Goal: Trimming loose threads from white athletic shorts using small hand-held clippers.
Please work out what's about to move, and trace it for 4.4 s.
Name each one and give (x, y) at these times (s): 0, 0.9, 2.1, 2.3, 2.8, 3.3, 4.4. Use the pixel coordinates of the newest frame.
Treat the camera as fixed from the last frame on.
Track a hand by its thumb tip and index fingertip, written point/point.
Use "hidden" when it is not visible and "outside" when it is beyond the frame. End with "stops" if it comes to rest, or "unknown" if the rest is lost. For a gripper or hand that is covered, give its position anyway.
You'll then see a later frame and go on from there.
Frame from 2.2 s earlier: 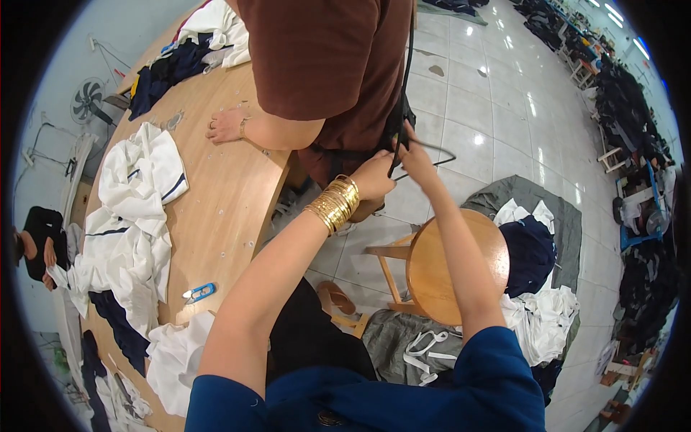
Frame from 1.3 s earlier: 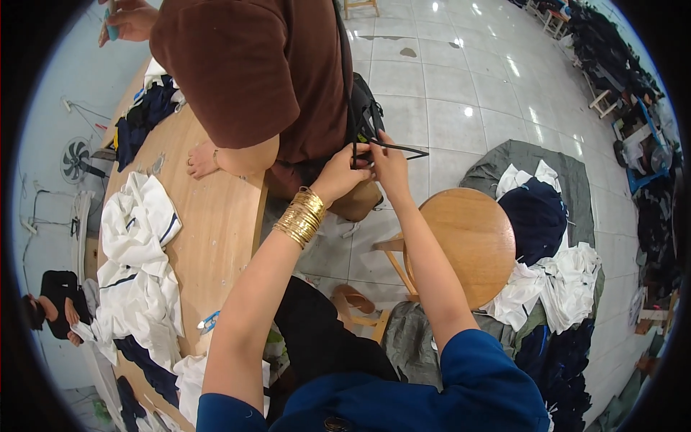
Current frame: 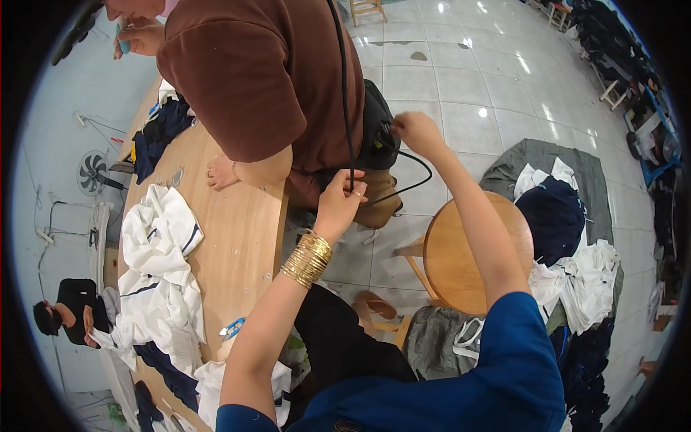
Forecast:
black cable: (425, 178) (415, 185) (401, 211) (410, 217) (379, 233) (388, 233) (300, 325)
left hand: (364, 185)/(361, 174) (385, 152)/(375, 148) (364, 171)/(369, 164) (376, 165)/(368, 162) (365, 174)/(366, 168) (297, 289)/(297, 281) (234, 422)/(232, 418)
right hand: (395, 128)/(398, 129) (408, 157)/(411, 170) (374, 175)/(374, 190) (388, 179)/(383, 190) (364, 183)/(356, 192) (391, 198)/(386, 207) (252, 319)/(242, 313)

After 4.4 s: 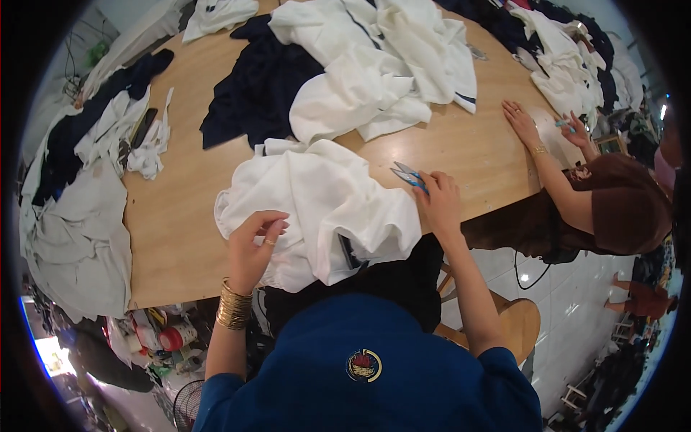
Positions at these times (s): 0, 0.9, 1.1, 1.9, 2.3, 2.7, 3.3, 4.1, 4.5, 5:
blue thread clippers: (411, 178) (406, 227) (368, 239) (387, 170) (359, 149) (347, 137) (370, 180) (386, 175) (418, 194) (366, 168)
white athletic shorts with navy stripe: (315, 211) (315, 211) (306, 207) (313, 200) (300, 208) (299, 206) (296, 203) (296, 209) (296, 209) (324, 211)
left hand: (279, 223)/(281, 216) (356, 208)/(362, 218) (345, 211)/(352, 218) (342, 196)/(346, 185) (334, 196)/(336, 178) (334, 180)/(336, 179) (332, 173)/(333, 181) (297, 175)/(306, 179) (178, 233)/(170, 228) (319, 198)/(319, 183)
right hand: (422, 188)/(424, 176) (380, 223)/(381, 203) (367, 230)/(358, 210) (358, 179)/(369, 175) (338, 169)/(353, 169) (339, 157)/(357, 140) (371, 193)/(386, 178) (383, 191)/(394, 171) (400, 201)/(408, 182) (362, 174)/(366, 162)

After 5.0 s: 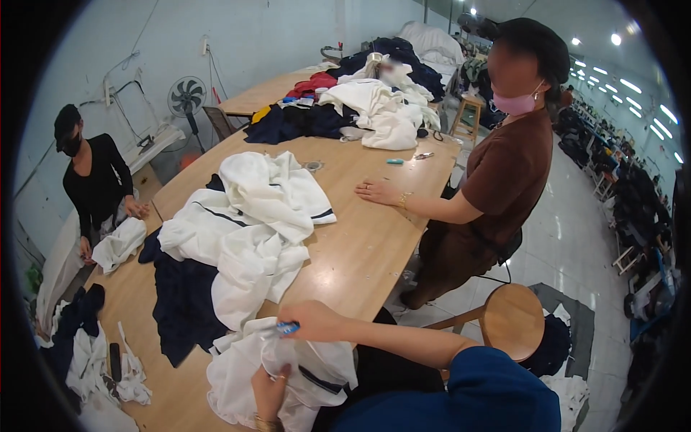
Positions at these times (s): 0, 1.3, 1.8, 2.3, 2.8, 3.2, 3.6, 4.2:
blue thread clippers: (286, 327) (334, 331) (291, 343) (280, 343) (279, 341) (276, 347) (297, 399) (293, 367)
white athletic shorts with navy stripe: (279, 373) (249, 387) (243, 395) (243, 395) (236, 392) (225, 385) (230, 380) (234, 379)
left hand: (276, 365)/(269, 355) (273, 371)/(282, 362) (273, 361)/(274, 354) (268, 366)/(261, 358) (272, 375)/(232, 375) (272, 378)/(247, 375) (276, 385)/(264, 377) (259, 389)/(266, 393)
right hand: (287, 333)/(284, 324) (322, 355)/(305, 338) (281, 358)/(276, 353) (270, 355)/(272, 353) (273, 357)/(276, 357) (267, 366)/(269, 363) (291, 392)/(276, 391) (296, 374)/(294, 361)

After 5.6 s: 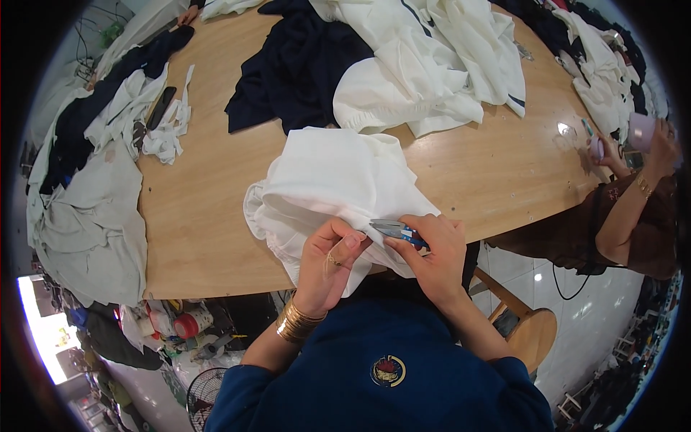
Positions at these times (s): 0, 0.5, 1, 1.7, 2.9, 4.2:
blue thread clippers: (399, 231) (441, 225) (365, 215) hidden (503, 201) (480, 221)
white athletic shorts with navy stripe: (337, 200) (339, 206) (328, 202) (334, 144) (346, 174) (355, 172)
left hand: (349, 234)/(350, 239) (304, 259)/(306, 256) (253, 217)/(237, 196) (114, 213)/(104, 187) (379, 214)/(377, 201) (349, 234)/(352, 219)
right hand: (390, 241)/(401, 225) (424, 232)/(440, 213) (367, 213)/(365, 185) (611, 87)/(590, 73) (480, 195)/(468, 194) (472, 222)/(479, 210)

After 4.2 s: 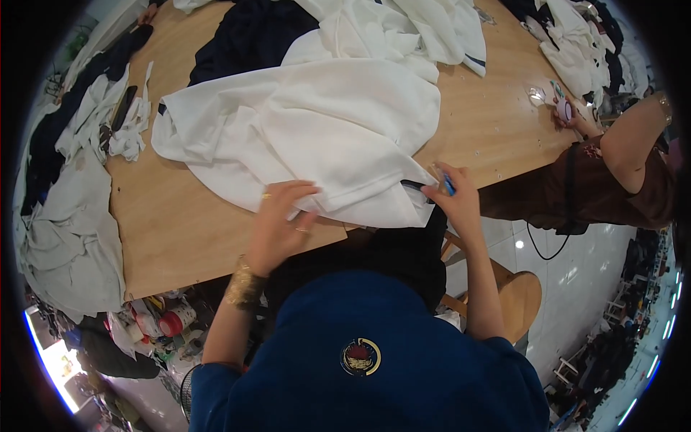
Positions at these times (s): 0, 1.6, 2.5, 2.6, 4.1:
blue thread clippers: (445, 181) (360, 163) (380, 65) (380, 50) hidden
white athletic shorts with navy stripe: (308, 140) (289, 120) (298, 128) (297, 129) (291, 135)
left hand: (305, 203)/(306, 187) (309, 162)/(301, 128) (315, 173)/(314, 171) (313, 174)/(312, 171) (321, 178)/(318, 174)
right hand: (437, 183)/(443, 171) (338, 170)/(336, 154) (360, 70)/(356, 61) (361, 52)/(358, 46) outside

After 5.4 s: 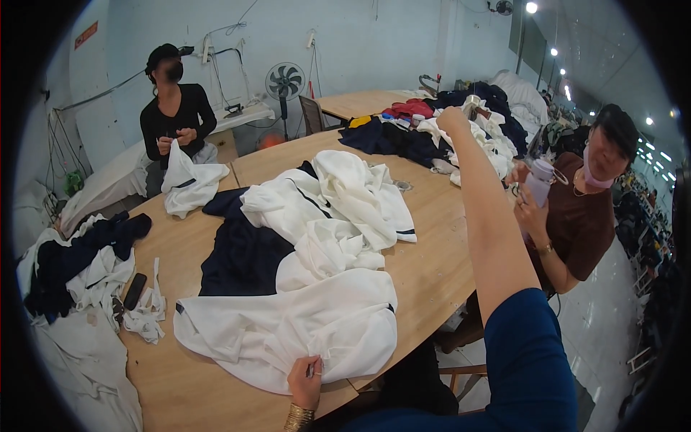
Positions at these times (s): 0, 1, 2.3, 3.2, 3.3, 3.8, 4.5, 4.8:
blue thread clippers: hidden hidden hidden hidden hidden (307, 332) (309, 357) (320, 367)
left hand: (317, 362)/(314, 360) (319, 362)/(316, 359) (313, 363)/(310, 361) (315, 360)/(312, 358) (312, 362)/(310, 360) (277, 358)/(283, 356) (289, 359)/(287, 364) (287, 376)/(282, 374)
right hand: (443, 117)/(444, 122) (442, 119)/(445, 120) (441, 125)/(459, 110) (415, 132)/(426, 115) (395, 142)/(405, 126) (310, 340)/(302, 329) (308, 367)/(308, 360) (316, 376)/(317, 372)

